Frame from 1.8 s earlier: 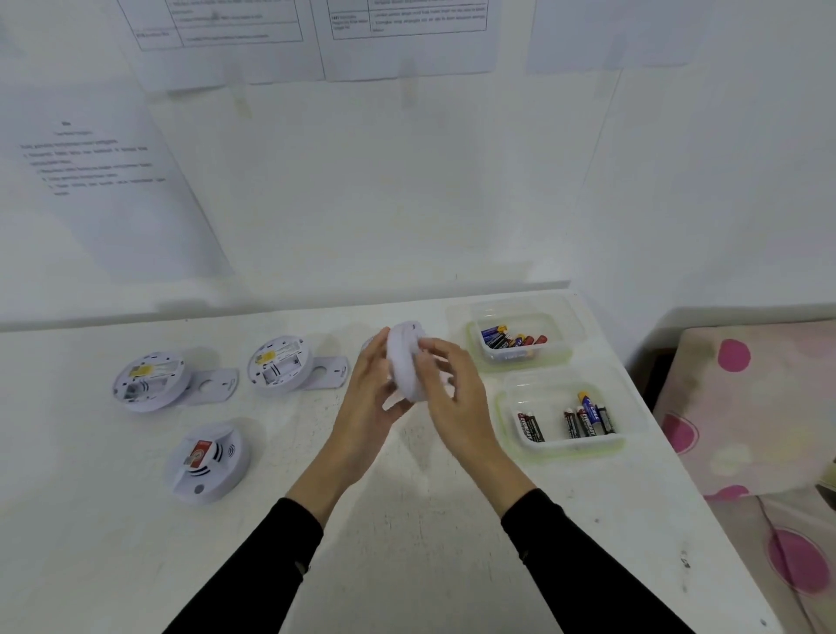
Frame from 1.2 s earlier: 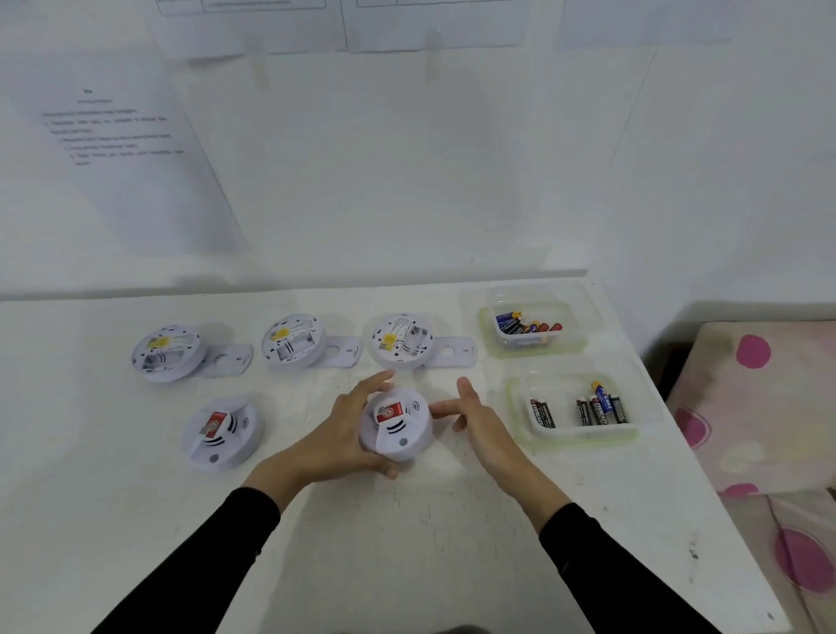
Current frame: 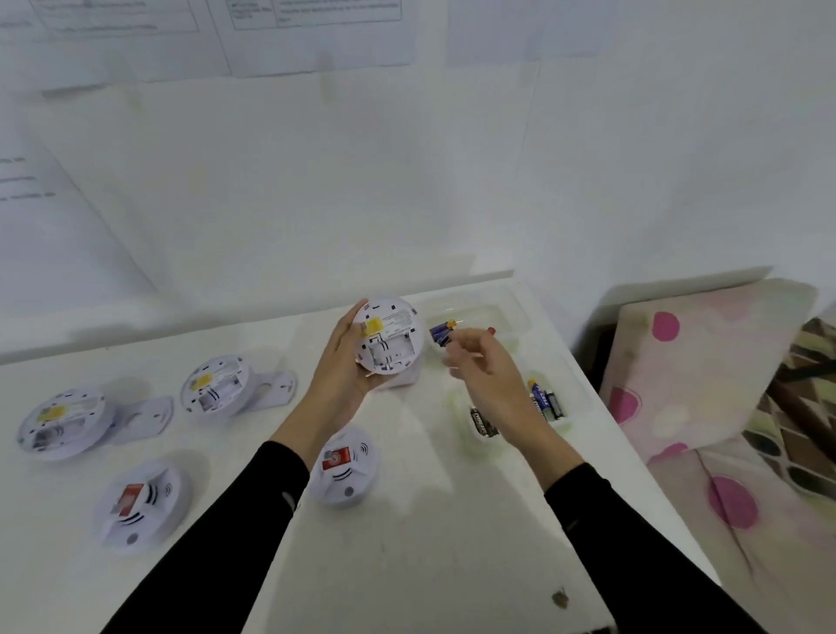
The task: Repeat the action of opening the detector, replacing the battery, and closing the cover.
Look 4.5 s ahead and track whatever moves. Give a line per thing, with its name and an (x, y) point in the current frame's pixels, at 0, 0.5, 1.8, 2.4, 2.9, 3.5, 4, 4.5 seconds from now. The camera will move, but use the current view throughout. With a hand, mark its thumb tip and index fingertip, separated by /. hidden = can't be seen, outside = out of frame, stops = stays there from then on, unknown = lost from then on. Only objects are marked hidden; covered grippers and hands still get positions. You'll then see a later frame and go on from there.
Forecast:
white round smoke detector: (388, 336) (433, 341) (449, 349) (437, 334) (427, 340) (441, 349) (448, 354) (439, 353)
black AA battery: (487, 421) (489, 420) (450, 370) (443, 352) (433, 358) hidden hidden (442, 369)
black AA battery: (478, 422) (478, 422) (478, 422) (478, 422) (483, 420) (468, 391) (452, 361) (440, 358)
left hand: (362, 320)/(367, 304) (402, 324)/(419, 319) (419, 328)/(452, 325) (405, 316)/(434, 315) (395, 323)/(421, 321) (408, 332)/(449, 341) (417, 337)/(459, 340) (422, 350)/(435, 333)
right hand: (456, 346)/(446, 338) (487, 411)/(486, 401) (466, 356)/(469, 361) (500, 346)/(483, 339) (478, 416)/(472, 407) (438, 359)/(435, 357) (448, 364)/(440, 351) (480, 348)/(469, 332)

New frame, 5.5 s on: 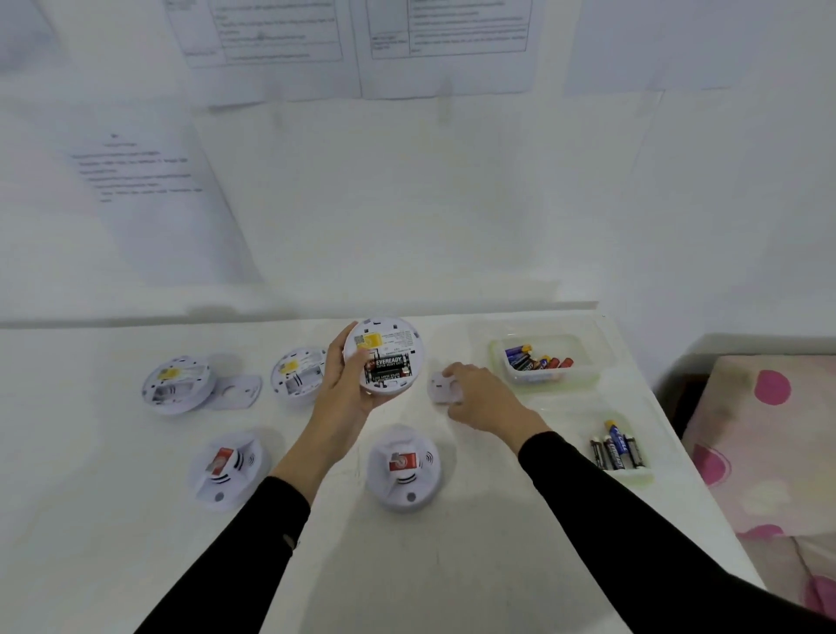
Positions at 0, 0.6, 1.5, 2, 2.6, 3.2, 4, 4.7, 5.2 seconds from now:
white round smoke detector: (383, 356) (393, 353) (414, 348) (417, 348) (416, 358) (416, 355) (422, 350) (429, 356) (429, 362)
white plastic cover plate: (447, 388) (448, 394) (416, 346) (419, 346) (418, 354) (418, 355) (427, 351) (432, 355) hidden
left hand: (365, 348)/(363, 325) (359, 335)/(382, 325) (383, 338)/(397, 326) (383, 341)/(396, 321) (389, 333)/(406, 323) (387, 339)/(410, 319) (402, 325)/(422, 307) (410, 329)/(427, 317) (455, 387)/(402, 326)
right hand: (449, 406)/(447, 374) (449, 412)/(454, 378) (397, 370)/(431, 325) (403, 366)/(436, 324) (404, 370)/(426, 325) (392, 374)/(435, 335) (409, 369)/(452, 350) (415, 364)/(454, 361) (495, 335)/(453, 347)

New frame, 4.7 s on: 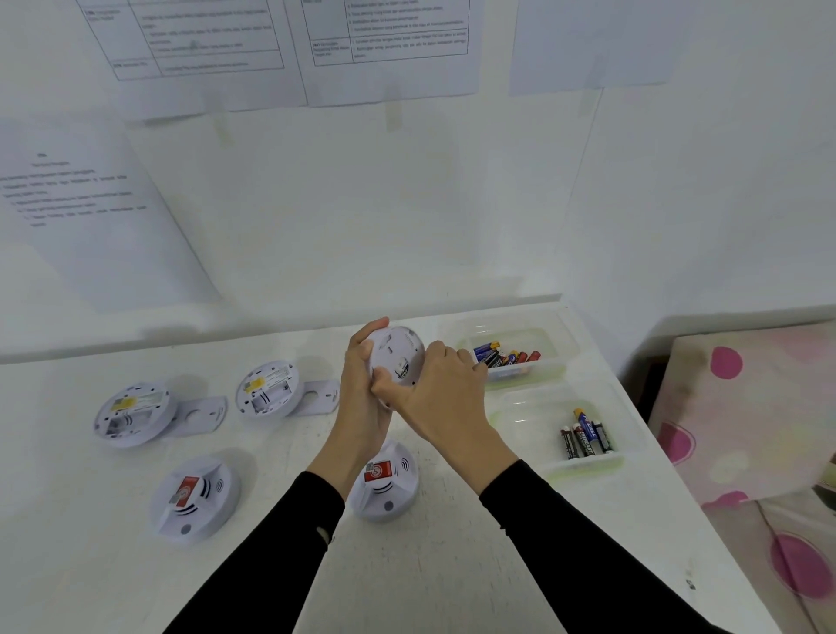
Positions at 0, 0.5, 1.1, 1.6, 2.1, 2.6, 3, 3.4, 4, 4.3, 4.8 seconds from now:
white round smoke detector: (395, 362) (398, 368) (398, 381) stops
white round smoke detector: (269, 391) (269, 391) (269, 391) (268, 386) (275, 372) (454, 376) (518, 387) (511, 379) (508, 373) (506, 378) (512, 375)
black AA battery: (570, 443) (570, 443) (570, 443) (570, 443) (570, 443) (571, 444) (572, 445) (564, 425) (506, 395) stops
left hand: (373, 337)/(390, 323) (425, 391)/(369, 333) (413, 419)/(384, 351) (320, 393)/(260, 357) (307, 404)/(275, 355) (418, 352)/(449, 345) (478, 362)/(496, 345) (471, 357)/(488, 339) (469, 353)/(486, 335) (466, 357)/(483, 339) (470, 350)/(488, 334)
right hand: (380, 372)/(421, 365) (460, 336)/(421, 351) (446, 361)/(424, 382) (368, 395)/(344, 375) (331, 387)/(319, 352) (510, 403)/(489, 371) (571, 422)/(567, 400) (555, 411)/(559, 410) (527, 396)/(529, 394) (517, 399)/(518, 394) (509, 387)/(517, 393)

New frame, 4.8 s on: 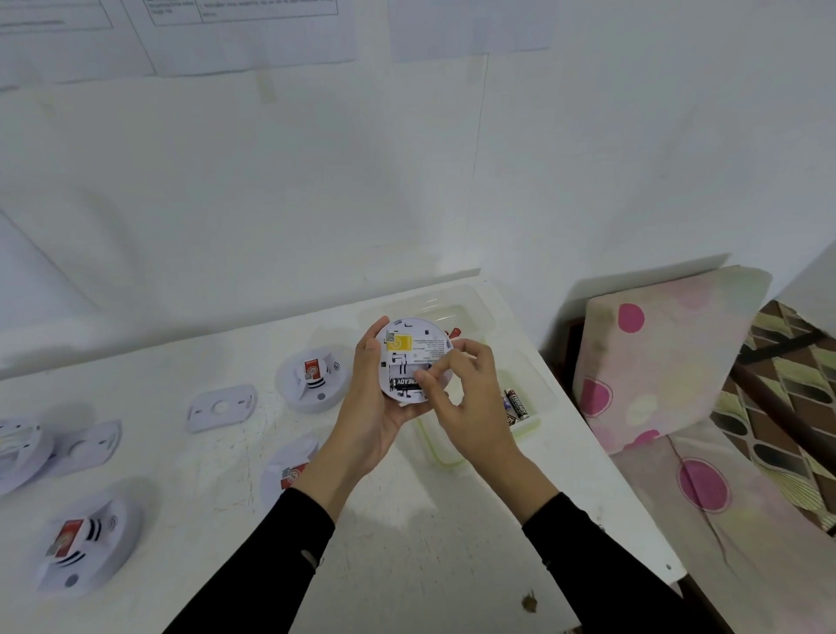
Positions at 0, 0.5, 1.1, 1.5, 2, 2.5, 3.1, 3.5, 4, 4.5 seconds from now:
white round smoke detector: (414, 359) (402, 364) (401, 366) (418, 367) (416, 368) (409, 370) (310, 373) (128, 393) (45, 400) (45, 399)
white plastic cover plate: (221, 408) (221, 408) (221, 408) (221, 408) (221, 408) (221, 408) (221, 408) (221, 408) (205, 416) (18, 393)
black AA battery: (409, 384) (404, 384) (405, 386) (410, 386) (418, 386) (412, 391) (315, 395) (134, 414) (51, 424) (49, 433)
black AA battery: hidden hidden (461, 355) (413, 378) (418, 374) (413, 379) (313, 383) (125, 403) (41, 411) (37, 420)
left hand: (376, 338)/(396, 318) (365, 347)/(378, 326) (368, 350)/(400, 346) (385, 351)/(428, 357) (388, 355)/(416, 348) (389, 366)/(395, 341) (269, 367)/(302, 358) (67, 394)/(123, 382) outside/(47, 382) (13, 406)/(62, 376)
right hand: (419, 371)/(429, 375) (480, 414)/(482, 398) (479, 344)/(474, 336) (418, 376)/(411, 361) (451, 359)/(446, 339) (447, 363)/(441, 343) (348, 360)/(344, 339) (193, 351)/(179, 351) (214, 431)/(210, 402) (8, 417)/(44, 356)

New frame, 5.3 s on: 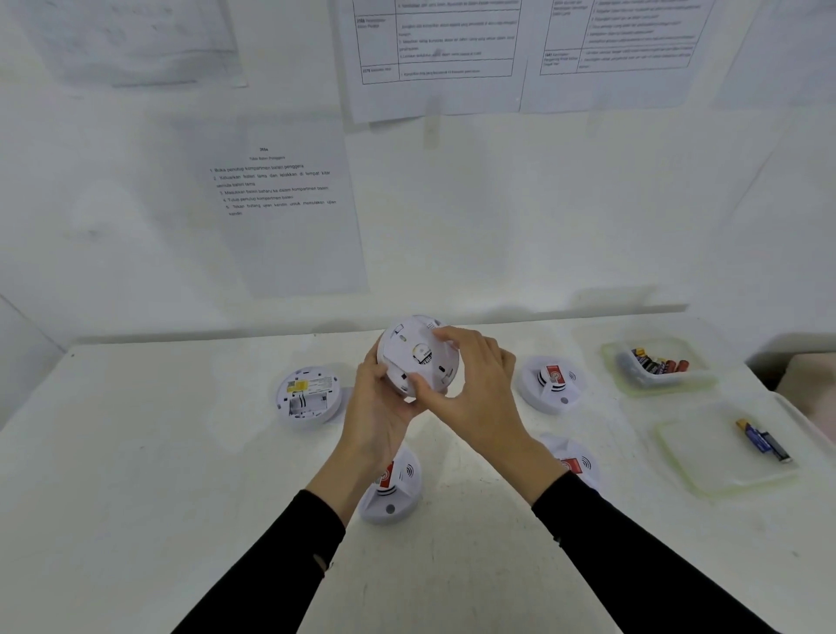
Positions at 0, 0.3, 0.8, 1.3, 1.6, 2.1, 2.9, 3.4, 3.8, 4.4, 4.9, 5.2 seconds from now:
white round smoke detector: (417, 357) (412, 361) (410, 360) (435, 373) (450, 391) stops
white round smoke detector: (310, 396) (310, 396) (310, 396) (310, 396) (310, 396) (310, 396) (308, 394) (387, 375) (541, 401) (635, 411) (657, 393) (648, 385)
white plastic cover plate: (355, 401) (355, 401) (355, 401) (355, 401) (355, 401) (355, 401) (363, 402) (449, 389) (635, 499) (659, 538) stops
blue and yellow AA battery: (754, 435) (754, 435) (754, 435) (754, 435) (754, 435) (754, 435) (754, 435) (754, 435) (754, 435) (754, 435) (741, 421) (732, 410)
left hand: (390, 364)/(405, 336) (376, 344)/(414, 337) (379, 347)/(422, 341) (453, 398)/(421, 340) (460, 421)/(449, 358) (412, 359)/(426, 381) (342, 410)/(268, 381) (417, 407)/(367, 353) (580, 454)/(530, 373) (676, 417)/(627, 377) (654, 378)/(652, 367) (647, 369)/(646, 354)
right hand: (411, 376)/(434, 332) (400, 383)/(422, 334) (398, 376)/(432, 336) (511, 341)/(488, 351) (516, 367)/(488, 381) (508, 362)/(473, 369) (359, 416)/(361, 383) (460, 412)/(460, 372) (653, 535)/(655, 498) (758, 462)/(744, 450) (762, 421)/(744, 414) (756, 429)/(741, 422)

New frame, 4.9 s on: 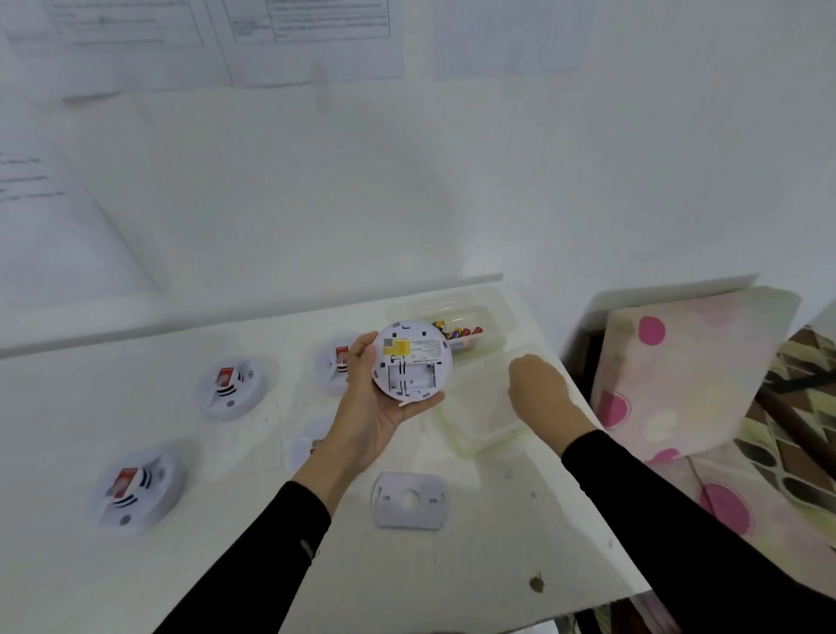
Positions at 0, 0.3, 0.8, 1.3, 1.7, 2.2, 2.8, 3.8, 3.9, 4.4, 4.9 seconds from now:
white round smoke detector: (411, 361) (410, 354) (403, 337) (405, 331) (409, 339) (413, 343) (425, 347) (426, 351) (425, 352) (423, 353) (361, 351)
blue and yellow AA battery: (489, 377) (466, 368) (418, 349) (406, 350) (412, 359) (418, 362) (419, 370) (426, 368) (427, 369) (427, 373) (366, 372)
black AA battery: (534, 397) (534, 397) (534, 397) (534, 397) (510, 388) (476, 376) (425, 357) (426, 356) (426, 358) (426, 363) (367, 362)
left hand: (379, 346)/(387, 336) (377, 339)/(391, 324) (374, 319)/(404, 314) (373, 314)/(390, 299) (381, 321)/(401, 309) (388, 325)/(405, 312) (401, 326)/(433, 319) (419, 347)/(427, 322) (417, 348)/(422, 324) (411, 349)/(406, 321) (347, 354)/(342, 331)
right hand: (524, 376)/(516, 371) (518, 383)/(509, 379) (430, 350)/(436, 342) (427, 349)/(430, 351) (469, 341)/(467, 346) (532, 383)/(523, 378) (427, 353)/(416, 344) (443, 350)/(442, 329) (444, 348)/(443, 328) (439, 354)/(442, 331) (397, 489)/(399, 466)

